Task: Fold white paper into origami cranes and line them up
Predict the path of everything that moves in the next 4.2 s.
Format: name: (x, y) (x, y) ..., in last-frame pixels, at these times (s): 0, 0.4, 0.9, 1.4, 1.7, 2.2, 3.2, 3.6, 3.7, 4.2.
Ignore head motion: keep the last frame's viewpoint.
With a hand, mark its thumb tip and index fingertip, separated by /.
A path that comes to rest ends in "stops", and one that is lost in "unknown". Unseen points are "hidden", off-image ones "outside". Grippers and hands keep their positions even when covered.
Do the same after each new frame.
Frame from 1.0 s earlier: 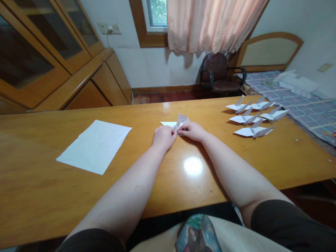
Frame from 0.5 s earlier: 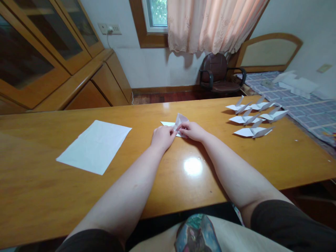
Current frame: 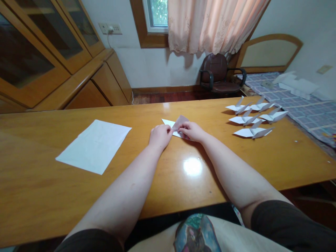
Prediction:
partly folded white paper crane: (176, 127) (176, 127) (177, 130) (181, 135) (182, 137) (184, 140) (183, 144) stops
left hand: (173, 131)/(171, 133) (173, 130)/(172, 134) (173, 130)/(172, 134) (176, 131)/(174, 138) (176, 130)/(175, 136) (179, 133)/(177, 138) stops
right hand: (179, 130)/(178, 131) (177, 132)/(179, 132) (177, 132)/(179, 135) (179, 127)/(182, 126) (180, 128)/(180, 128) (180, 127)/(182, 128) (181, 125)/(181, 128) (183, 123)/(184, 129) (183, 122)/(185, 129) (180, 128)/(183, 130)

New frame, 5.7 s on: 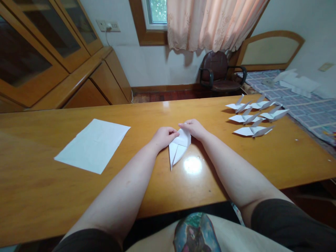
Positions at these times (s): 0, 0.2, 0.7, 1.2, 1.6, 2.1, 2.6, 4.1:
partly folded white paper crane: (180, 146) (179, 144) (181, 138) (181, 135) (176, 130) (178, 133) (178, 133) (173, 131)
left hand: (179, 134)/(178, 136) (178, 133)/(178, 136) (172, 128)/(174, 130) (173, 131)/(172, 132) (169, 130)/(167, 133) (174, 133)/(171, 133) (172, 132)/(171, 133) (171, 131)/(168, 126)
right hand: (178, 126)/(185, 131) (180, 122)/(187, 130) (185, 117)/(190, 126) (188, 115)/(192, 124) (181, 124)/(184, 127) (182, 126)/(182, 128) (181, 128)/(183, 130) (178, 134)/(179, 132)

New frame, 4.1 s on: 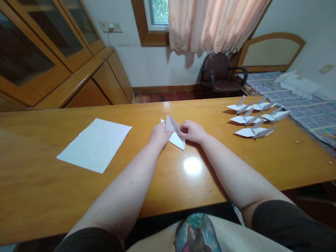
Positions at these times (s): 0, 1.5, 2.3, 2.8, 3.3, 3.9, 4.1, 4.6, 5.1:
right hand: (180, 134)/(180, 132) (176, 140)/(175, 132) (175, 149)/(178, 138) (177, 149)/(178, 138) (178, 147)/(178, 138) (176, 145)/(179, 138) (177, 146)/(178, 138) stops

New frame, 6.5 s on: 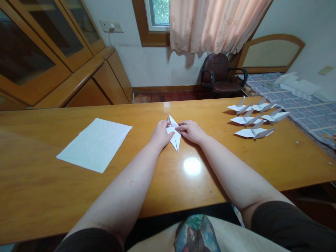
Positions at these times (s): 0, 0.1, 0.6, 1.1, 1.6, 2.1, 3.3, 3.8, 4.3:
partly folded white paper crane: (174, 133) (174, 133) (175, 134) (178, 137) (179, 137) (176, 140) (176, 140) (177, 140) (178, 143)
left hand: (173, 132)/(171, 125) (173, 132)/(172, 126) (174, 132)/(176, 130) (177, 136)/(180, 135) (177, 135)/(179, 136) (178, 135)/(176, 137) (178, 135)/(179, 133) (179, 136)/(178, 125) (180, 139)/(177, 122)
right hand: (178, 131)/(175, 129) (178, 131)/(175, 129) (178, 131)/(174, 126) (181, 129)/(178, 128) (181, 128)/(178, 122) (180, 130)/(177, 127) (179, 132)/(180, 120) (182, 126)/(181, 126) (180, 127)/(181, 128)

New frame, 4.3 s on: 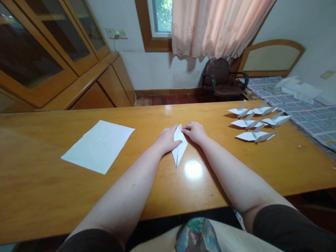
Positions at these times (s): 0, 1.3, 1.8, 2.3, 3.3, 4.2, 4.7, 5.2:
left hand: (181, 141)/(179, 125) (184, 142)/(182, 130) (182, 140)/(181, 130) (181, 140)/(179, 129) (178, 139)/(180, 129) (172, 135)/(169, 141) (171, 145)/(170, 142) (172, 145)/(172, 144)
right hand: (182, 130)/(182, 130) (180, 132)/(183, 133) (182, 134)/(183, 134) (184, 138)/(186, 137) (182, 144)/(187, 140) (180, 144)/(175, 134) (178, 141)/(179, 126) (181, 138)/(181, 138)

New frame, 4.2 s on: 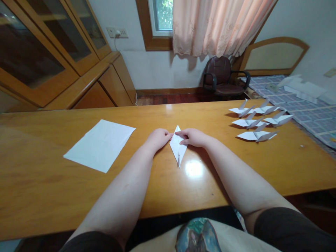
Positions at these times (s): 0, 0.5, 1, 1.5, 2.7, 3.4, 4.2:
left hand: (173, 134)/(170, 140) (172, 144)/(171, 141) (173, 144)/(173, 143) (175, 143)/(172, 144) (186, 147)/(182, 132) (185, 153)/(181, 137) (178, 138)/(175, 127)
right hand: (181, 143)/(176, 134) (178, 140)/(180, 125) (182, 137)/(182, 137) (181, 138)/(184, 138) (181, 138)/(185, 137) (181, 134)/(187, 134) (179, 138)/(179, 133)

